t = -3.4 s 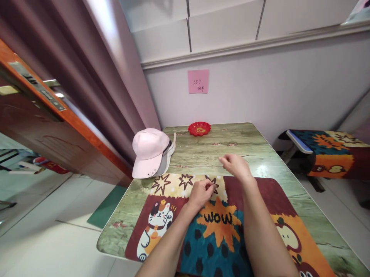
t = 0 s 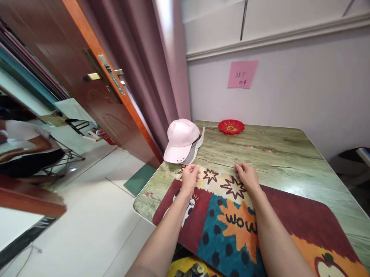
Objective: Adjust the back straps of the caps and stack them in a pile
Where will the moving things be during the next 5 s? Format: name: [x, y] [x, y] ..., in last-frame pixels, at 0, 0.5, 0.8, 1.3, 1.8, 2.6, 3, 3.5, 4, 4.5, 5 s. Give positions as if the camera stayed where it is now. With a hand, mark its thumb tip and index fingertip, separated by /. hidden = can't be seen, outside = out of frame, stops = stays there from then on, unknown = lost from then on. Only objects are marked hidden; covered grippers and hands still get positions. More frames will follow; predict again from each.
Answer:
pink baseball cap: [182, 139] [182, 139] [179, 138] [178, 110] [225, 139] [220, 142] [224, 143] [225, 144] [238, 155] [245, 164] [230, 171]
left hand: [201, 165]/[199, 170] [165, 162]/[168, 164] [166, 155]/[168, 157] [177, 137]/[176, 133] [217, 164]/[214, 156] [205, 159]/[208, 151] [211, 163]/[209, 155] [212, 159]/[211, 152] unknown
right hand: [236, 166]/[236, 171] [236, 167]/[235, 171] [235, 167]/[235, 171] [234, 165]/[234, 169] [239, 150]/[234, 149] [231, 158]/[227, 153] [235, 157]/[234, 153] [236, 156]/[239, 154] [268, 144]/[267, 142] [314, 153]/[275, 151] [251, 164]/[250, 169]

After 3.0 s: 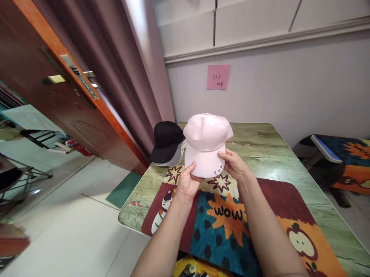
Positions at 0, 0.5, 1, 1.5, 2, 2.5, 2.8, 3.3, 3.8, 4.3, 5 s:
pink baseball cap: [206, 142] [207, 142] [220, 152] [227, 159] [214, 168] [218, 169] [212, 165] [217, 167] stops
right hand: [217, 154]/[217, 150] [218, 153]/[221, 150] [244, 139]/[243, 137] [276, 143]/[249, 145] [231, 159]/[232, 163] [217, 166]/[219, 167] [218, 173]/[222, 175] [228, 157]/[226, 156] [215, 155]/[217, 162] [214, 154]/[216, 160] [217, 151]/[220, 157]

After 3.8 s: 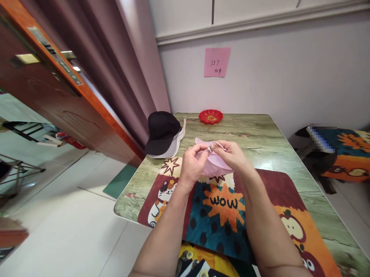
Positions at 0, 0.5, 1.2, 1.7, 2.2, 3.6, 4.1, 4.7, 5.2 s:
left hand: [210, 150]/[211, 152] [213, 153]/[212, 147] [206, 150]/[203, 144] [207, 150]/[199, 146] [210, 152]/[205, 145] [210, 151]/[204, 146] [211, 154]/[207, 148] stops
right hand: [211, 146]/[213, 153] [210, 144]/[212, 151] [213, 141]/[216, 148] [221, 139]/[220, 140] [222, 142]/[214, 144] [207, 147]/[214, 158] [210, 150]/[216, 160] [211, 151]/[214, 157] [208, 152]/[212, 155]

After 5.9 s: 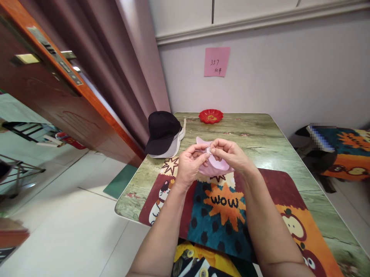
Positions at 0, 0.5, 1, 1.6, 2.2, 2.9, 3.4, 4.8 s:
left hand: [212, 154]/[208, 148] [209, 156]/[208, 149] [206, 154]/[203, 145] [204, 152]/[201, 155] [198, 150]/[196, 152] [203, 152]/[199, 158] [203, 152]/[200, 156] [201, 148]/[200, 156]
right hand: [210, 150]/[212, 152] [209, 149]/[211, 151] [206, 156]/[206, 147] [202, 157]/[202, 153] [210, 158]/[205, 154] [216, 150]/[211, 146] [214, 156]/[219, 162] [205, 154]/[200, 151]

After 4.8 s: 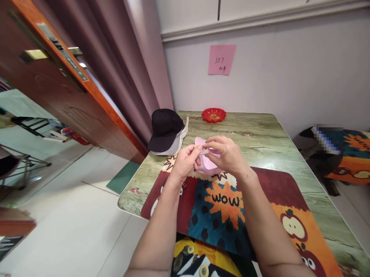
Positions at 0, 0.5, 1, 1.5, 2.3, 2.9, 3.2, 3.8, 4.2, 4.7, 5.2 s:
left hand: [203, 146]/[202, 154] [201, 154]/[203, 153] [207, 155]/[201, 151] [210, 156]/[205, 150] [215, 154]/[210, 148] [215, 154]/[210, 149] [215, 155]/[211, 150] [218, 158]/[213, 153] [219, 161]/[217, 155] [215, 160]/[216, 154] [214, 158]/[214, 154]
right hand: [207, 152]/[202, 149] [207, 151]/[202, 152] [205, 153]/[200, 153] [214, 144]/[214, 150] [213, 144]/[217, 149] [214, 145]/[217, 149] [215, 149]/[219, 151] [215, 154]/[220, 155] [217, 158]/[221, 161] [215, 155]/[219, 159] [214, 156]/[216, 156]

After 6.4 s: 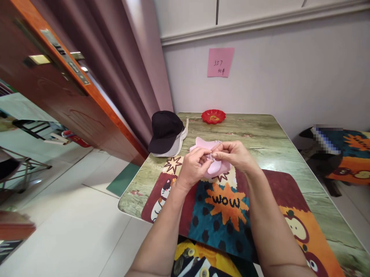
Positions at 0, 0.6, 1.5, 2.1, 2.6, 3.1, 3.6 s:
left hand: [212, 160]/[213, 156] [207, 158]/[205, 152] [205, 152]/[203, 158] [206, 152]/[204, 159] [196, 155]/[195, 157] [200, 154]/[203, 155] [202, 154]/[204, 159]
right hand: [211, 157]/[215, 157] [207, 160]/[204, 146] [207, 156]/[205, 149] [206, 157]/[205, 152] [208, 155]/[207, 150] [207, 158]/[204, 151] [211, 154]/[213, 161]

